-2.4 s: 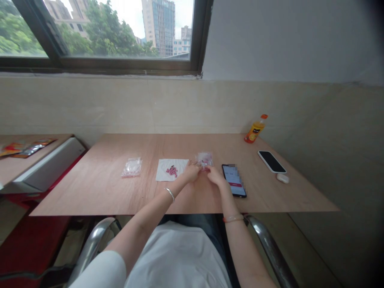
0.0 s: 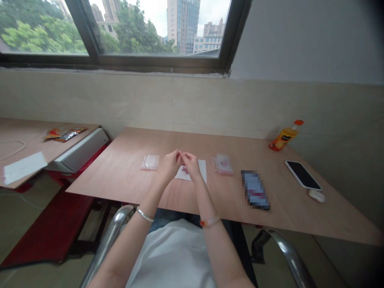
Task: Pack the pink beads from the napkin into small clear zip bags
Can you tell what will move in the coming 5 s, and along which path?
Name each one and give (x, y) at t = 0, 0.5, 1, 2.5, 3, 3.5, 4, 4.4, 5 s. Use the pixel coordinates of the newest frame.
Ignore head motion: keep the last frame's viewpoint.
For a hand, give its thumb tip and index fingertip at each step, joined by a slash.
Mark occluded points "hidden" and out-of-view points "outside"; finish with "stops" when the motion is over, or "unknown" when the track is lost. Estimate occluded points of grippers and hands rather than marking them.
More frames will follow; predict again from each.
small clear zip bag: (181, 158) (186, 168) (187, 170) (179, 173) stops
left hand: (179, 154)/(181, 158) (184, 168)/(185, 172) (183, 169)/(183, 172) (184, 177)/(178, 165) (185, 180)/(181, 167) (186, 178)/(179, 166) (185, 177)/(178, 165) (186, 178)/(181, 166) (184, 176)/(178, 165)
right hand: (180, 151)/(178, 157) (186, 171)/(182, 173) (190, 168)/(192, 169) (191, 176)/(193, 175) (194, 167)/(194, 168) (194, 171)/(195, 169) (196, 172)/(195, 172) (192, 162)/(193, 164) (193, 172)/(196, 169)

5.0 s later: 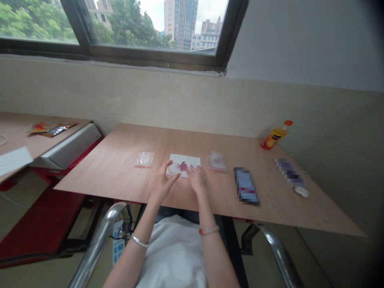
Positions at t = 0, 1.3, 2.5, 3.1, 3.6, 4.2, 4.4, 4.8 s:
right hand: (188, 170)/(191, 166) (182, 165)/(181, 159) (190, 170)/(188, 171) (185, 161)/(186, 163) (189, 164)/(188, 163) (188, 170)/(187, 171) (195, 163)/(194, 164) (180, 168)/(179, 166)

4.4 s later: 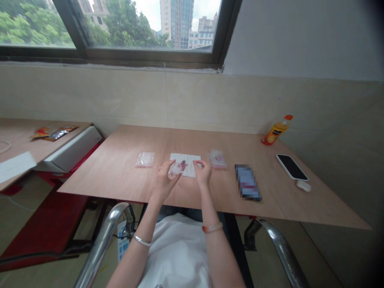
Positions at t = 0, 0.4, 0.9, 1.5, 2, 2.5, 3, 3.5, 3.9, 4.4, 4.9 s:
small clear zip bag: (176, 168) (176, 169) (173, 168) (172, 167) (172, 167) (171, 169) (178, 171) (188, 170) (188, 170) (190, 178) (190, 178)
left hand: (180, 173)/(175, 162) (182, 173)/(177, 162) (177, 171)/(172, 161) (176, 172)/(171, 161) (177, 172)/(171, 161) (177, 171)/(173, 161) (175, 164)/(173, 160) (181, 163)/(180, 169) (181, 162)/(180, 167) (186, 165)/(186, 168) (188, 167)/(187, 171)
right hand: (195, 161)/(194, 163) (180, 167)/(179, 165) (189, 160)/(187, 159) (177, 152)/(178, 152) (180, 153)/(181, 153) (173, 170)/(172, 171) (184, 165)/(184, 167) (196, 163)/(196, 155) (196, 164)/(194, 161) (190, 165)/(188, 171) (190, 166)/(191, 173)

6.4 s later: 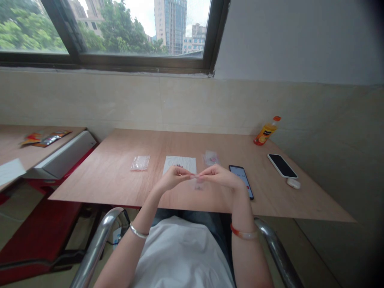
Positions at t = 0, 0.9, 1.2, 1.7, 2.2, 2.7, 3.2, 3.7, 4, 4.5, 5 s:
small clear zip bag: (198, 182) (213, 158) stops
small clear zip bag: (140, 163) (140, 163) (140, 163) (140, 164) (142, 161) (152, 154) (176, 160) (174, 172) (172, 176) (172, 177) (164, 173)
left hand: (194, 177)/(195, 178) (206, 169)/(213, 170) (190, 159)/(197, 157) (144, 165)/(145, 163) (141, 170)/(140, 170) (151, 155)/(149, 157) (175, 161)/(174, 165) (180, 180)/(176, 163) (178, 182)/(177, 168) (177, 183)/(175, 169) (170, 178)/(166, 168)
right hand: (199, 179)/(195, 181) (219, 172)/(214, 165) (217, 167)/(213, 160) (150, 168)/(149, 169) (144, 168)/(145, 169) (151, 153)/(149, 158) (177, 162)/(177, 161) (179, 173)/(180, 170) (174, 177)/(173, 175) (173, 181)/(170, 174) (179, 171)/(179, 168)

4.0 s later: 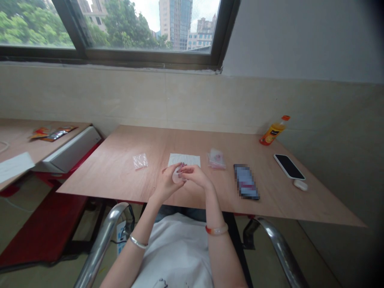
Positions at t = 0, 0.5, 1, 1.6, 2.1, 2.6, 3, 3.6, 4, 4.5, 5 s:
small clear zip bag: (178, 174) (178, 175) (170, 171) (173, 172) (174, 170) (172, 169) (173, 169) (175, 170) (172, 169) stops
left hand: (183, 180)/(182, 166) (181, 181)/(180, 167) (175, 176)/(171, 166) (179, 178)/(172, 164) (179, 176)/(173, 164) (178, 175)/(171, 161) (179, 176)/(174, 162) (182, 177)/(176, 163) (179, 175)/(173, 162) stops
right hand: (179, 175)/(178, 173) (178, 179)/(175, 172) (184, 169)/(183, 166) (181, 172)/(179, 171) (178, 165)/(179, 165) (189, 166)/(189, 165) (189, 167)/(187, 167) (187, 162)/(187, 161) (187, 165)/(187, 162) (184, 172)/(185, 169) (191, 166)/(190, 167)

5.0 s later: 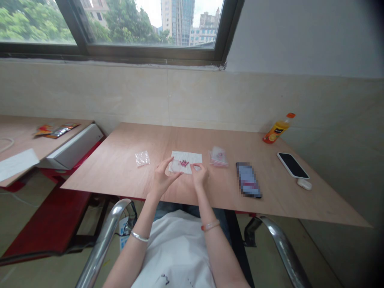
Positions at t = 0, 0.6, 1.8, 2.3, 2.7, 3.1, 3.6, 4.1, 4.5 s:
right hand: (193, 164)/(192, 165) (183, 160)/(182, 157) (192, 160)/(191, 160) (188, 161)/(187, 160) (187, 160)/(185, 158) (188, 163)/(187, 161) (188, 163)/(186, 162) (193, 158)/(195, 160) (176, 164)/(177, 162)

